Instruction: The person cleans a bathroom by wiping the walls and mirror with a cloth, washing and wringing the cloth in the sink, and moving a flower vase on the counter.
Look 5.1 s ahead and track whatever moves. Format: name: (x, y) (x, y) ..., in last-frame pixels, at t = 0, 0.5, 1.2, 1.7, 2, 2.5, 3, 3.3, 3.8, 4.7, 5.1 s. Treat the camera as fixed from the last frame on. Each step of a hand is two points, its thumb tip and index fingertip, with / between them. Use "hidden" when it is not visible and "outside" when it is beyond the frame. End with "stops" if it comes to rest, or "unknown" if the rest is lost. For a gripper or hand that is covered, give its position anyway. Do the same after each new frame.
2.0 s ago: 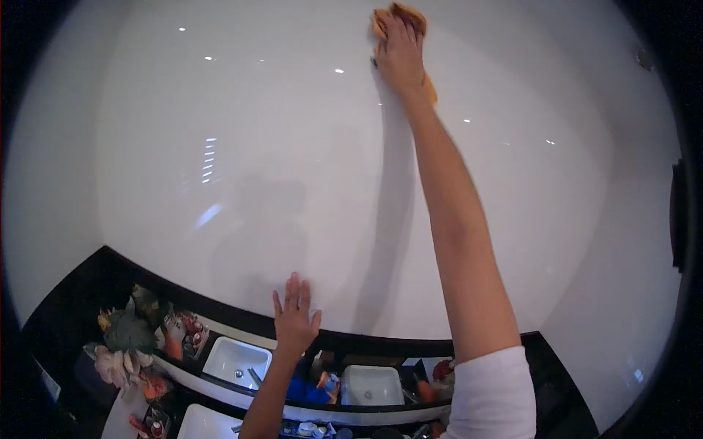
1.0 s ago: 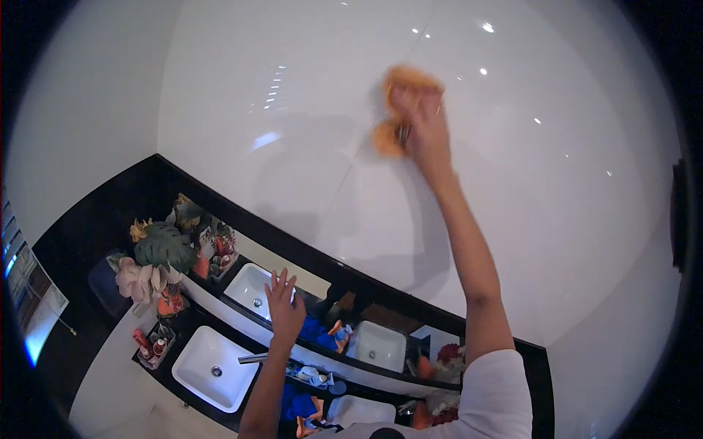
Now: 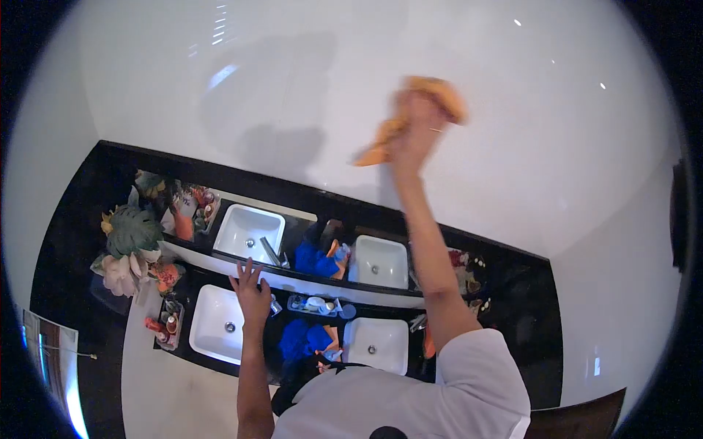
orange cleaning cloth: (423, 105) (431, 221) (386, 202) (521, 243) (460, 226) (574, 212) (482, 124) (592, 159) (553, 30) outside (279, 160)
left hand: (262, 282)/(261, 268) (326, 238)/(330, 215) (352, 230)/(358, 203) (356, 230)/(365, 200) (360, 230)/(368, 201) (361, 234)/(366, 202) (355, 234)/(361, 202) (356, 232)/(358, 201) (354, 234)/(356, 202) (355, 238)/(354, 202) (283, 246)/(266, 220)
right hand: (396, 114)/(405, 98) (427, 228)/(430, 217) (379, 214)/(382, 201) (520, 242)/(524, 241) (450, 231)/(466, 219) (575, 217)/(580, 216) (473, 115)/(479, 105) (598, 158)/(608, 154) (541, 36)/(565, 29) unknown

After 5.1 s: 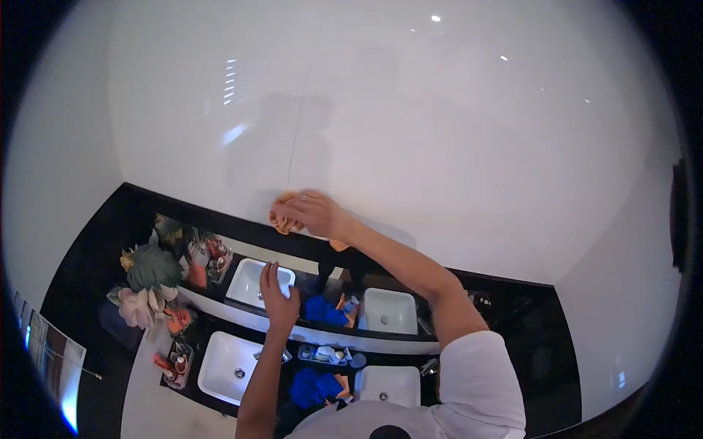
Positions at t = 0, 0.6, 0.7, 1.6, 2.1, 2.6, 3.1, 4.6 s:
orange cleaning cloth: (288, 214) (372, 121) (297, 193) (242, 366) (254, 359) (256, 359) (256, 359) (249, 361)
left hand: (291, 288)/(277, 265) (304, 346)/(302, 336) (316, 350)/(316, 344) (246, 368)/(246, 372) (255, 366)/(251, 359) (257, 367)/(253, 360) (257, 361)/(254, 354) (252, 360)/(253, 358)
right hand: (300, 219)/(280, 205) (367, 160)/(354, 137) (321, 215)/(300, 202) (292, 353)/(287, 357) (289, 355)/(283, 359) (294, 352)/(290, 354) (289, 358)/(288, 358) (246, 364)/(247, 362)

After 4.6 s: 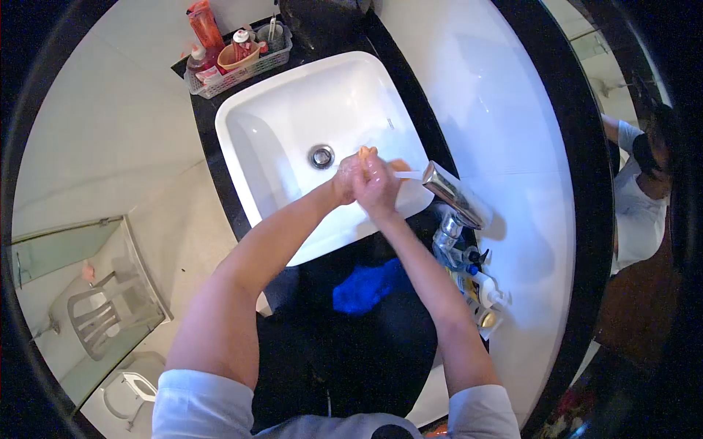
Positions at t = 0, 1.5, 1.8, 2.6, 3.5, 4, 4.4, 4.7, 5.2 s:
orange cleaning cloth: (370, 160) (359, 174) (360, 173) (363, 193) (377, 190) (370, 185) stops
left hand: (377, 165)/(380, 163) (365, 140)/(371, 164) (367, 139)/(380, 163) (363, 159)/(363, 168) (349, 149)/(362, 158) (364, 144)/(371, 147) (369, 157)/(381, 165) (373, 149)/(387, 158) (385, 146)/(393, 155)
right hand: (357, 159)/(365, 158) (379, 152)/(375, 156) (364, 152)/(365, 162) (377, 159)/(375, 161) (342, 168)/(345, 162) (404, 165)/(401, 162) (363, 163)/(372, 161) (365, 163)/(376, 159) (370, 164)/(374, 157)

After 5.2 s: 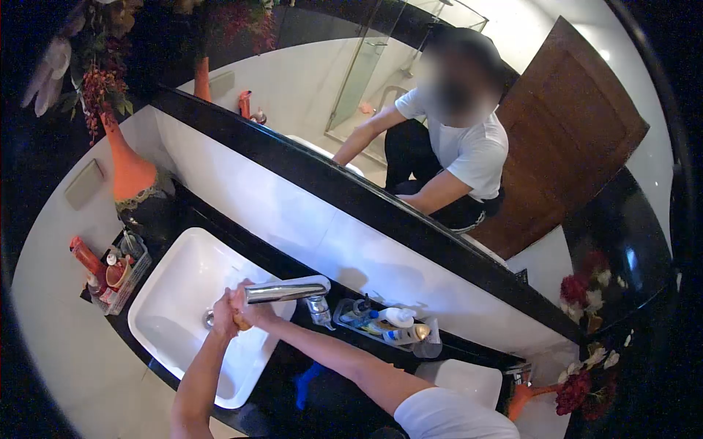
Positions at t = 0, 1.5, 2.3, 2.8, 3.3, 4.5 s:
orange cleaning cloth: (241, 320) (233, 309) (232, 307) (236, 307) (239, 307) hidden
left hand: (231, 289)/(240, 291) (220, 285)/(233, 294) (218, 290)/(237, 298) (247, 302)/(247, 308) (227, 294)/(232, 299) (241, 294)/(237, 300)
right hand: (235, 306)/(234, 300) (223, 301)/(231, 300) (226, 295)/(234, 300) (250, 288)/(240, 298) (235, 295)/(238, 297) (245, 292)/(240, 304)

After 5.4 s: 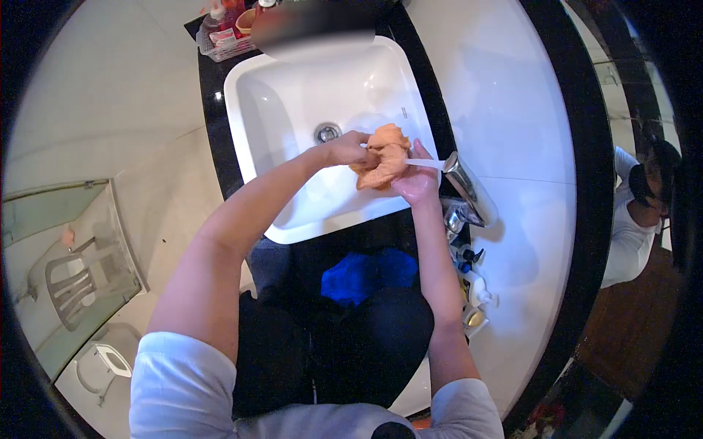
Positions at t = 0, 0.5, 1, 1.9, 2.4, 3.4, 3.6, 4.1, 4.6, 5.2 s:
orange cleaning cloth: (382, 157) (369, 180) (370, 168) (359, 151) (354, 174) (346, 174) (347, 175) (361, 139) (377, 146) (367, 149)
left hand: (376, 154)/(372, 148) (383, 118)/(395, 139) (383, 132)/(392, 147) (357, 131)/(348, 136) (361, 166)/(347, 162) (357, 177)/(350, 163) (358, 176)/(350, 163) (376, 128)/(359, 133) (378, 127)/(370, 132) (377, 121)/(370, 130)
right hand: (420, 140)/(400, 135) (378, 136)/(384, 147) (391, 138)/(385, 151) (407, 143)/(386, 144) (404, 181)/(408, 165) (439, 232)/(449, 229) (452, 224)/(461, 221) (392, 203)/(398, 188) (390, 130)/(380, 130) (382, 135)/(377, 133)

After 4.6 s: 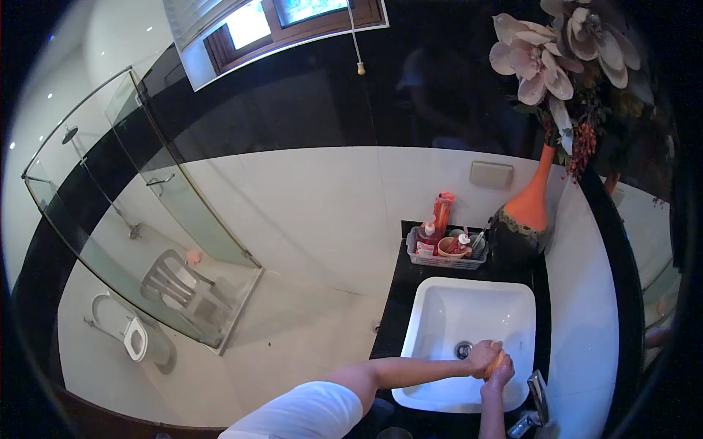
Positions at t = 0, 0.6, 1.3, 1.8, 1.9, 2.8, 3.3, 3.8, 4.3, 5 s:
orange cleaning cloth: (494, 363) (488, 363) hidden hidden hidden (486, 361) (490, 381) stops
beige hinged outlet cover: (491, 175) (491, 175) (491, 175) (491, 175) (491, 175) (491, 175) (491, 175) (492, 178) (505, 189) (493, 175)
left hand: (501, 350)/(495, 352) (501, 346)/(495, 352) (497, 330)/(500, 337) (489, 350)/(489, 357) (485, 357)/(486, 364) (497, 305)/(498, 305) (474, 192)/(466, 178) (479, 196)/(472, 183) (510, 221)/(505, 205) (488, 230)/(489, 221)
right hand: (507, 355)/(500, 354) (501, 356)/(498, 354) (490, 331)/(496, 319) (460, 363)/(458, 355) (454, 369)/(452, 363) (494, 368)/(491, 368) (502, 382)/(503, 382) stops

